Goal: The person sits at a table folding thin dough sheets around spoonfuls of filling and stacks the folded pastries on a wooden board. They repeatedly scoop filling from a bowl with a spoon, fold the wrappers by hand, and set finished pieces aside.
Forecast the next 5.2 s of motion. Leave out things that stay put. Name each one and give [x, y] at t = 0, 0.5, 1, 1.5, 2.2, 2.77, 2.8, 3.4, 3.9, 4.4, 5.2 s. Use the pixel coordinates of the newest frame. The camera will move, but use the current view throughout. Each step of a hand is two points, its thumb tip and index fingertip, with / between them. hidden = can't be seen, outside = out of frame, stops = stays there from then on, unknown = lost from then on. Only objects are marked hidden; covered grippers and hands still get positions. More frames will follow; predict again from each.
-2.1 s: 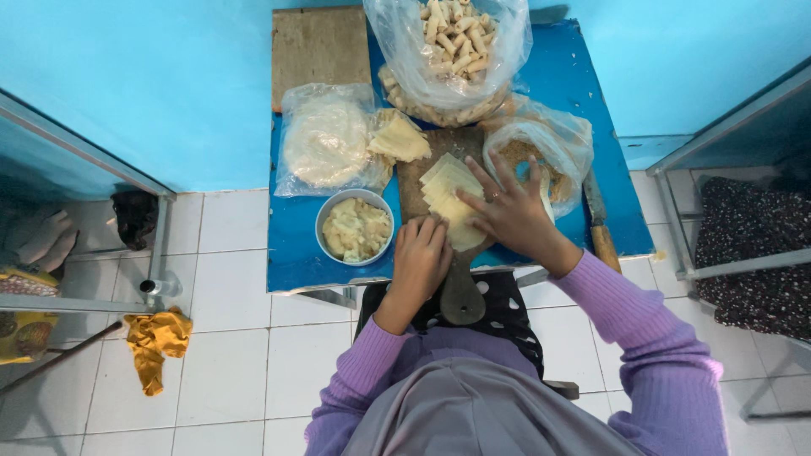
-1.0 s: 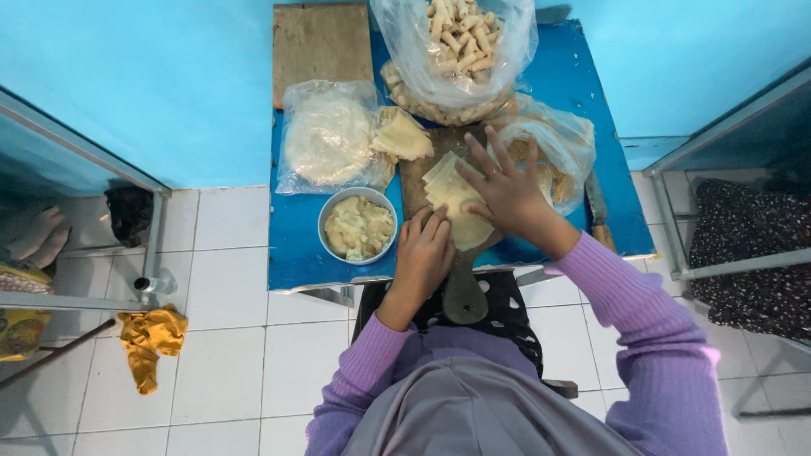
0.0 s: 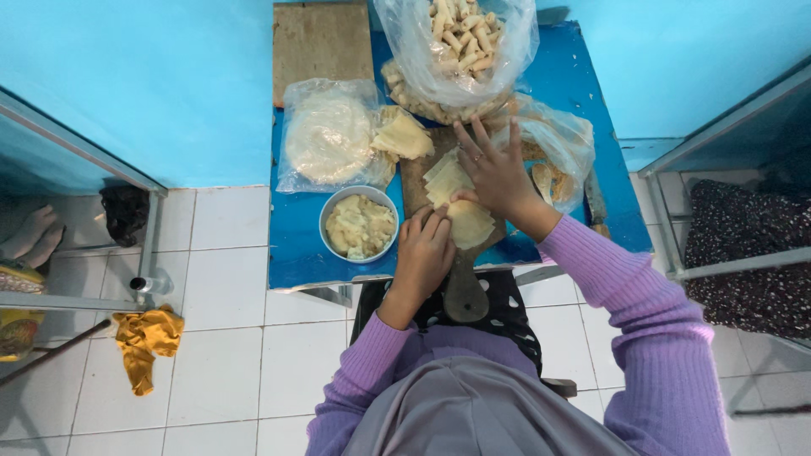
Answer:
small white plastic spoon: [545, 186] [546, 187] [550, 178] [549, 182] [522, 209] [470, 243] [470, 243] [549, 189] stops
left hand: [449, 237]/[448, 220] [448, 239]/[435, 223] [449, 237]/[435, 231] [441, 237]/[430, 222] [440, 239]/[428, 228] [436, 235]/[429, 229] [435, 235]/[429, 230] [449, 242]/[448, 234] [451, 252]/[456, 239] [449, 253]/[455, 240] [448, 245]/[449, 238]
right hand: [448, 198]/[460, 148] [546, 196]/[553, 176] [553, 185]/[563, 170] [569, 186]/[582, 176] [551, 216]/[565, 205] [496, 266]/[493, 260] [495, 267]/[492, 261] [499, 234]/[520, 212] [478, 246]/[497, 216] [463, 254]/[471, 226] [467, 241]/[468, 218]

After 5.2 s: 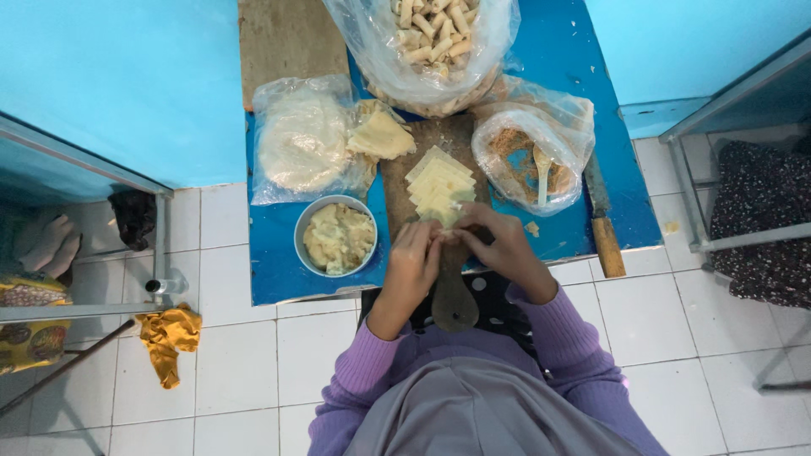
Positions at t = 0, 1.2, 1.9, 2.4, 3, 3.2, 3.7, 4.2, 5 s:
small white plastic spoon: [544, 175] [544, 175] [544, 175] [544, 175] [544, 175] [541, 179] [543, 175] [534, 176] [465, 223]
thin square dough wrapper: [446, 232] [441, 225] [436, 206] [456, 218] hidden hidden hidden hidden hidden
left hand: [438, 239]/[438, 233] [436, 226]/[432, 222] [427, 215]/[419, 192] [446, 225]/[424, 195] [435, 232]/[416, 207] [433, 229]/[418, 220] [430, 223]/[424, 217] [428, 233]/[420, 218] [425, 233]/[416, 214]
right hand: [459, 233]/[459, 209] [452, 226]/[446, 205] [449, 199]/[456, 182] [464, 226]/[458, 182] [560, 162]/[579, 133] [533, 193]/[556, 171] [546, 183]/[546, 174] [564, 189]/[576, 177] [501, 235]/[517, 220]

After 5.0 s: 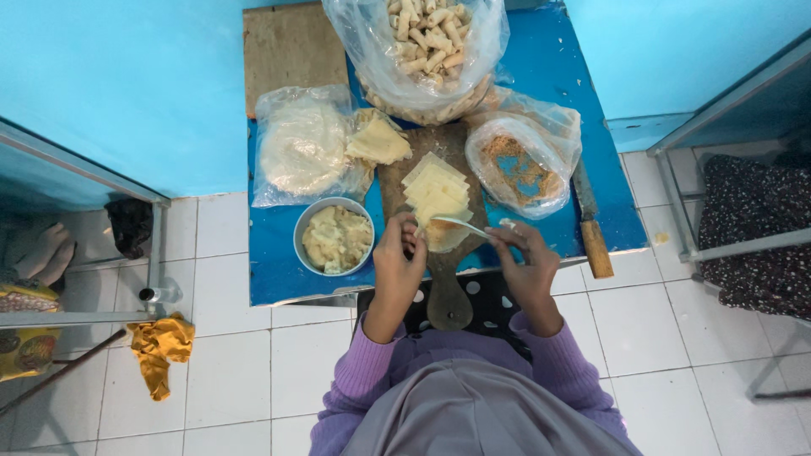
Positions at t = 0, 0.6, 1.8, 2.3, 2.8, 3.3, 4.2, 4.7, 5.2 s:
small white plastic spoon: [459, 224] [530, 205] [533, 184] stops
thin square dough wrapper: [442, 232] [445, 232] [442, 233] [442, 234] [439, 231] [436, 226] [426, 211] [440, 216] [442, 73]
left hand: [421, 235]/[412, 216] [415, 231]/[418, 220] [433, 244]/[434, 231] [435, 244]/[436, 232] [432, 240]/[432, 232] [427, 232]/[428, 226] [416, 213]/[412, 200] [444, 228]/[426, 199] [439, 236]/[427, 214]
right hand: [494, 236]/[509, 222] [535, 217]/[543, 215] [448, 249]/[454, 211] [450, 248]/[451, 217] [450, 234]/[446, 212] [448, 225]/[439, 196] [433, 220]/[429, 197] [453, 221]/[453, 187] [510, 118]/[554, 53]

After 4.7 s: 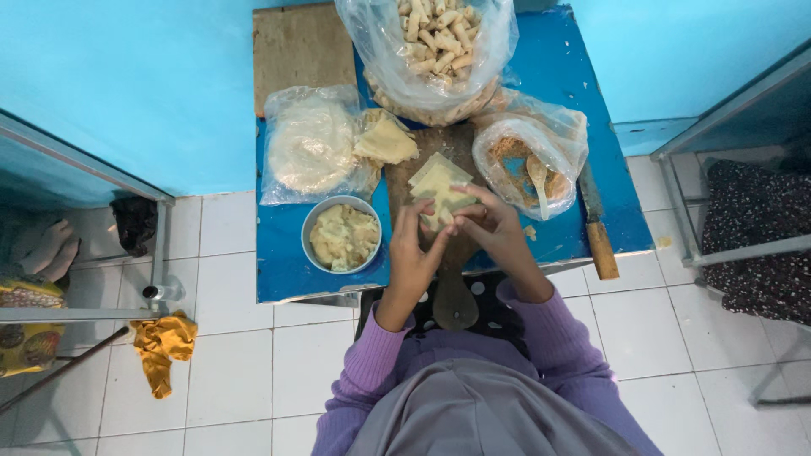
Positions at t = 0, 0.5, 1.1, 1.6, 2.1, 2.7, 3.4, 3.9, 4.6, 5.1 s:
small white plastic spoon: [540, 185] [540, 185] [535, 178] [533, 181] [538, 184] [487, 214] [455, 224] [536, 188] stops
thin square dough wrapper: [446, 217] [453, 75] stops
thin square dough wrapper: hidden [451, 210] [451, 210] [451, 210] [448, 209] [443, 217] [443, 224] stops
left hand: [450, 228]/[433, 199] [445, 236]/[433, 213] [434, 226]/[422, 219] [431, 219]/[423, 213] [432, 216]/[421, 196] [425, 227]/[414, 205] [419, 224]/[413, 206] [431, 231]/[430, 218] stops
right hand: [459, 221]/[460, 187] [519, 119]/[566, 55] [541, 195]/[556, 175] [542, 180]/[553, 167] [558, 188]/[571, 177] [519, 216]/[528, 201] [487, 233]/[493, 229] [543, 202]/[558, 189] [467, 223]/[478, 193] [450, 228]/[460, 199]

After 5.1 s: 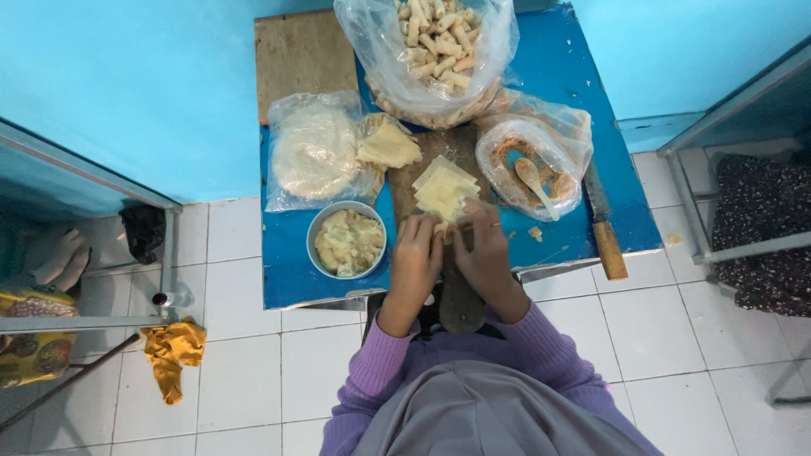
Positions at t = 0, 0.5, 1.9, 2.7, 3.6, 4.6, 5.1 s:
thin square dough wrapper: [447, 229] [447, 230] [441, 219] [437, 208] [444, 212] [440, 233] [446, 245]
left hand: [439, 234]/[439, 222] [439, 243]/[441, 225] [433, 223]/[436, 218] [429, 213]/[428, 204] [431, 215]/[431, 211] [428, 236]/[435, 220] [426, 241]/[437, 225]
right hand: [455, 230]/[465, 202] [458, 242]/[453, 225] [453, 219]/[447, 188] [445, 208]/[436, 187] [460, 215]/[455, 200] [454, 245]/[447, 223] [452, 255]/[453, 234]

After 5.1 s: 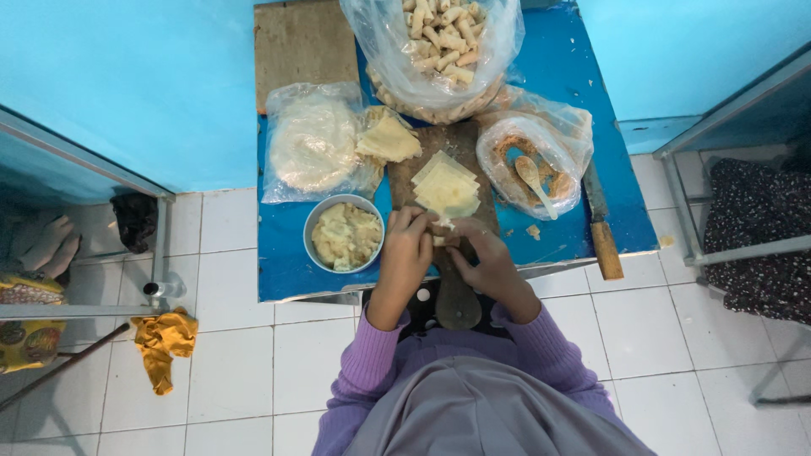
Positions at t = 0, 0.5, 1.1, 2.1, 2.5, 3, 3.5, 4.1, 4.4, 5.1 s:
small white plastic spoon: [535, 184] [535, 184] [535, 184] [537, 181] [547, 178] [544, 183] [470, 226] [459, 236] [541, 194] [545, 183]
thin square dough wrapper: hidden hidden hidden [450, 197] [450, 197] [449, 198] [440, 233] stops
left hand: [423, 235]/[435, 219] [445, 249]/[443, 236] [444, 252]/[443, 240] [437, 214]/[423, 205] [434, 210]/[420, 201] [437, 209]/[431, 194] [424, 241]/[415, 227] [423, 234]/[417, 229] [422, 236]/[422, 229] [433, 245]/[435, 234]
right hand: [449, 249]/[451, 228] [457, 244]/[475, 216] [456, 253]/[472, 211] [546, 179]/[557, 167] [554, 180]/[564, 168] [559, 182]/[574, 175] [493, 220]/[502, 207] [485, 247]/[490, 244] [550, 202]/[564, 197] [464, 232]/[473, 212]

